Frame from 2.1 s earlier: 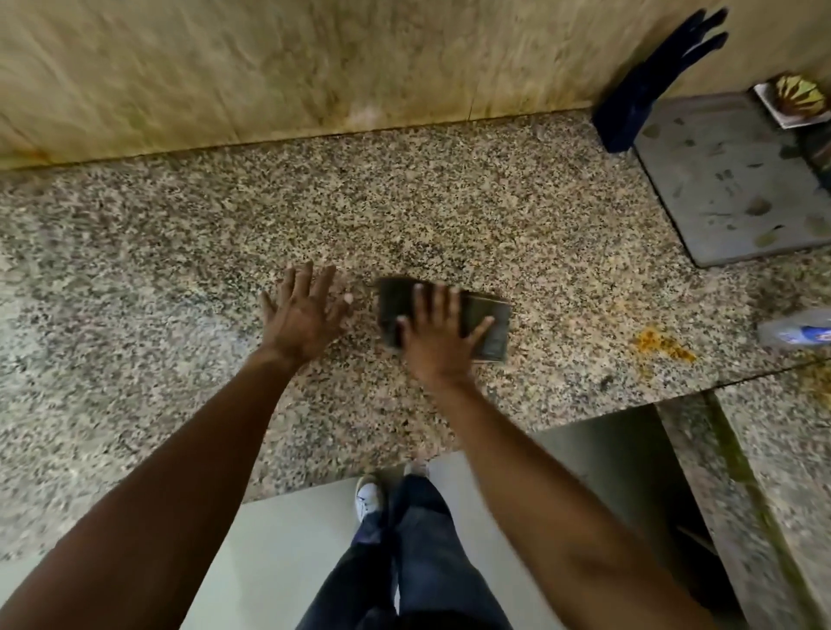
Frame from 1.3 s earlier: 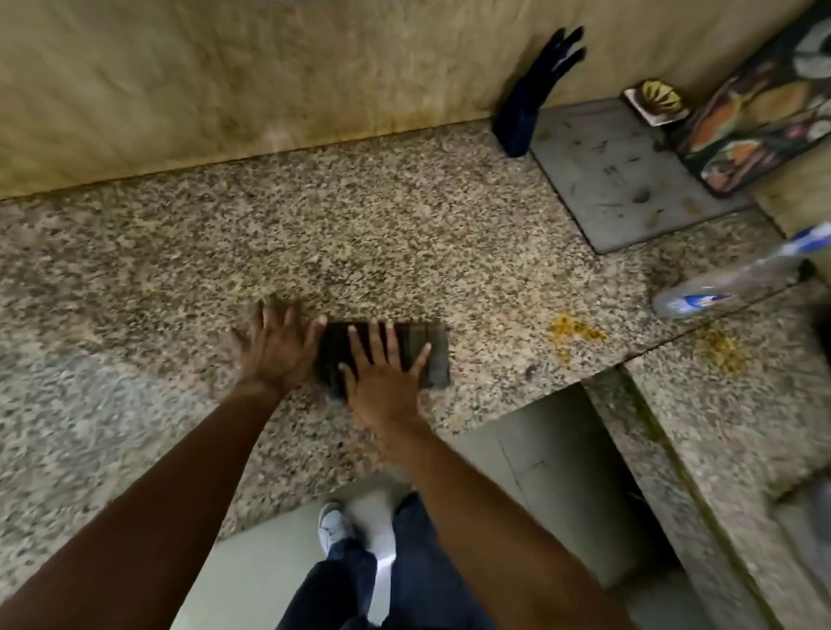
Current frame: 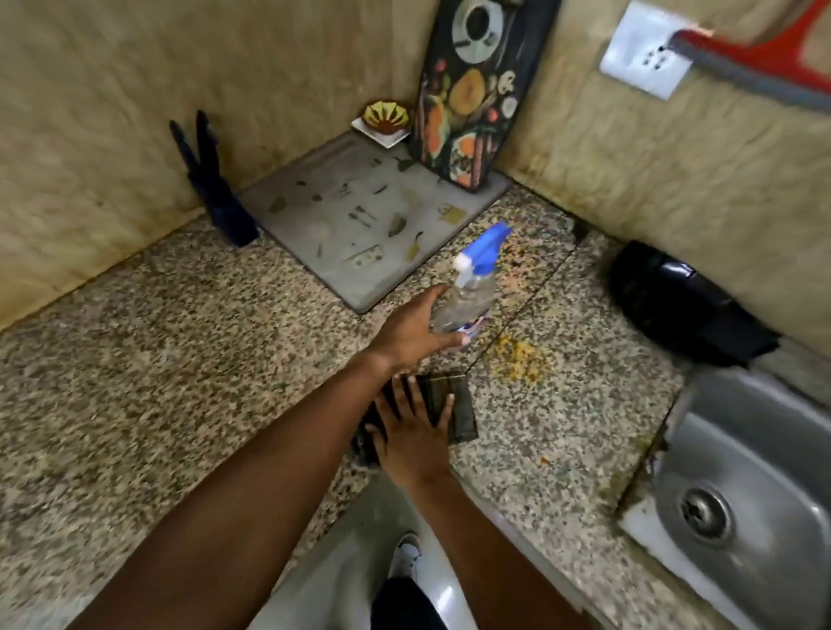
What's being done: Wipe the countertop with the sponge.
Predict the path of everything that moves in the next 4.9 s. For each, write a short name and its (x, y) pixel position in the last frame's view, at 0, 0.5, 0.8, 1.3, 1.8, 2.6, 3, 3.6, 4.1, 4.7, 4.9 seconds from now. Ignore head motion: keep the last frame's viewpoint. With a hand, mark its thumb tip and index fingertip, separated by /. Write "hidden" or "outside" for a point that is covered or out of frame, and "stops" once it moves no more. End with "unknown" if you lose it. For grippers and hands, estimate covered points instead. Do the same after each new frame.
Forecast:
dark green sponge cloth: (415, 414) (428, 370) (334, 383) (370, 330) (513, 331) (500, 410) (530, 438) (482, 292) (463, 322) (379, 374) (371, 441)
clear spray bottle with blue nozzle: (470, 291) (272, 271) (223, 295) (217, 306) stops
left hand: (470, 338)/(447, 289) (304, 294)/(275, 288) (251, 315)/(223, 303) (293, 365)/(288, 331) (406, 393)/(394, 317) (458, 318)/(436, 286) (469, 314)/(447, 283) (463, 264)/(443, 237) (445, 263)/(423, 243) (348, 351)/(331, 318) (266, 421)/(252, 384)
right hand: (372, 427)/(378, 399) (394, 377)/(400, 346) (303, 397)/(304, 363) (343, 338)/(350, 306) (487, 323)/(507, 302) (464, 398)/(491, 377) (496, 416)/(528, 402) (431, 301)/(451, 269) (418, 330)/(432, 302) (318, 406)/(335, 356) (316, 445)/(359, 406)

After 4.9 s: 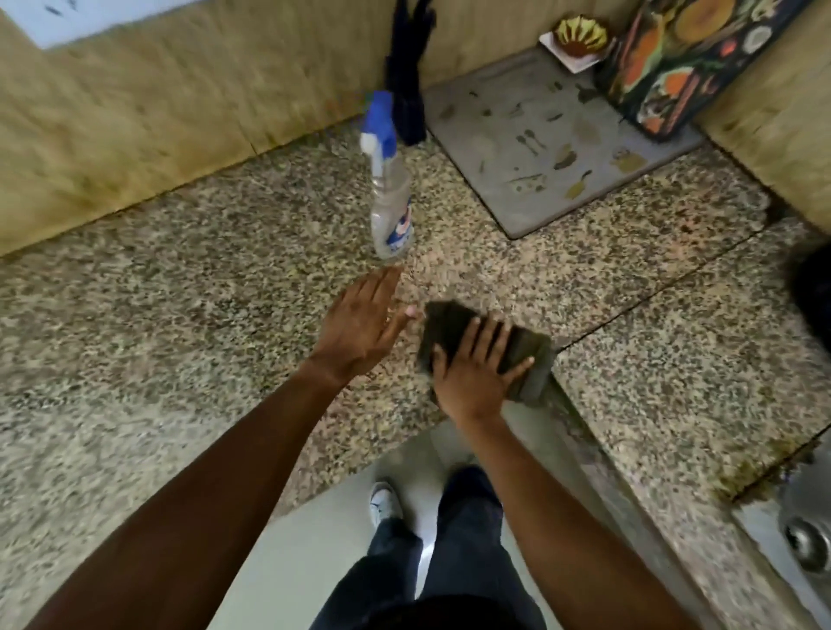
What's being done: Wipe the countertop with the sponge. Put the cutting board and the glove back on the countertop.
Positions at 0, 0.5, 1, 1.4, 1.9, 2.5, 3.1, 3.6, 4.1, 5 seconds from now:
dark green sponge cloth: (486, 353) (369, 464) (473, 345) (522, 309) (466, 253) (689, 336) (695, 342) stops
clear spray bottle with blue nozzle: (388, 184) (388, 184) (388, 184) (388, 184) (368, 176) (665, 230) (689, 263) stops
black cutting board with food print: (695, 45) (695, 45) (695, 45) (695, 45) (695, 45) (695, 45) (695, 45) outside outside (266, 299)
left hand: (409, 304)/(393, 270) (352, 315)/(349, 292) (448, 333)/(466, 334) (514, 293)/(516, 291) (393, 216)/(335, 188) (668, 272)/(653, 247) (633, 236)/(652, 215) (688, 4)/(676, 5) outside (123, 366)/(127, 372)
right hand: (434, 343)/(476, 321) (374, 490)/(350, 466) (487, 371)/(476, 332) (570, 304)/(553, 289) (488, 258)/(486, 238) (711, 357)/(709, 346) (829, 256)/outside outside outside (355, 287)/(361, 266)

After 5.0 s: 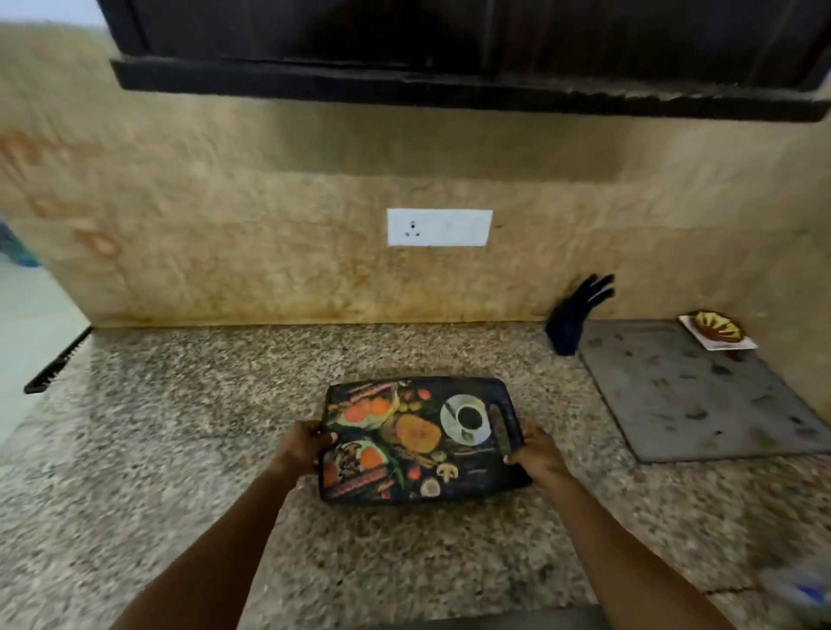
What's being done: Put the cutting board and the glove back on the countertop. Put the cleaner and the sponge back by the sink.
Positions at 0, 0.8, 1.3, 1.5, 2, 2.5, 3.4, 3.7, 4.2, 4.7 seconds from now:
clear spray bottle with blue nozzle: (802, 585) (802, 585) (802, 585) (802, 585) (802, 585) (802, 585) (802, 585) (802, 585) (802, 585) (811, 562)
black cutting board with food print: (421, 439) (372, 493) (379, 486) (379, 486) (379, 486) (379, 486) (379, 486) (379, 486) (379, 486) hidden
dark blue glove: (575, 314) (575, 314) (575, 314) (575, 314) (564, 321) (535, 355) (516, 445) (509, 444) (496, 450) (496, 450)
left hand: (334, 443)/(332, 448) (287, 488)/(281, 484) (418, 453)/(423, 403) (423, 449)/(432, 410) (437, 458)/(432, 422) (441, 462)/(432, 424) (430, 496)/(428, 450) (476, 498)/(468, 489) (664, 559)/(663, 540) (815, 609)/(801, 568)
right hand: (503, 462)/(511, 448) (463, 502)/(465, 498) (551, 388)/(555, 385) (565, 350)/(580, 355) (548, 333)/(556, 336) (520, 377)/(525, 377) (497, 466)/(510, 462) (498, 471)/(506, 458) outside/(734, 621) outside

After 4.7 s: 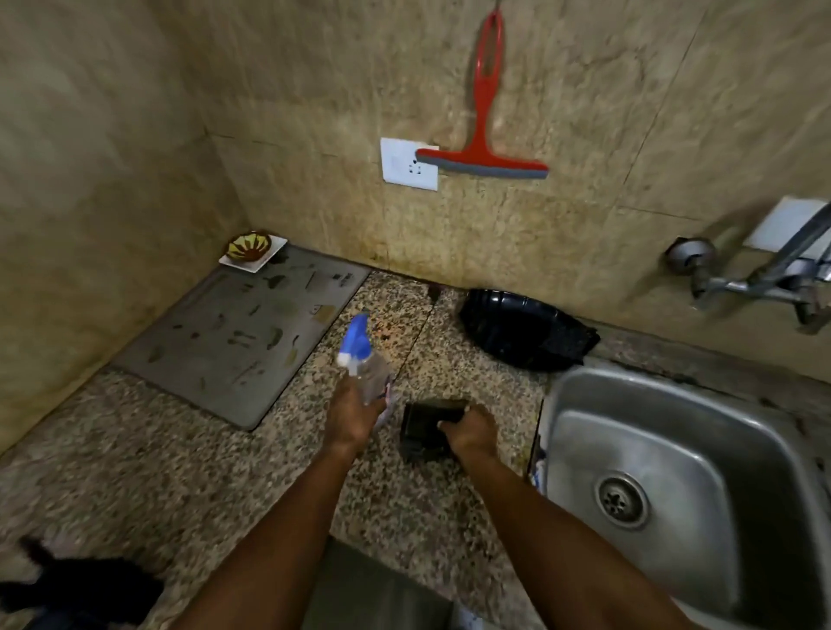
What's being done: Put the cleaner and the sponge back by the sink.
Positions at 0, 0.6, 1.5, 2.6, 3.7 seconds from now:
dark green sponge cloth: (432, 430) (459, 407) (528, 374) (495, 303) hidden
clear spray bottle with blue nozzle: (367, 372) (473, 277) (547, 280) stops
left hand: (383, 401)/(368, 380) (483, 304)/(467, 295) (554, 311)/(528, 295) (493, 307)/(487, 301) (292, 292)/(265, 237)
right hand: (436, 425)/(458, 417) (468, 396)/(463, 391) (542, 369)/(537, 370) (557, 346)/(563, 346) (438, 303)/(463, 233)

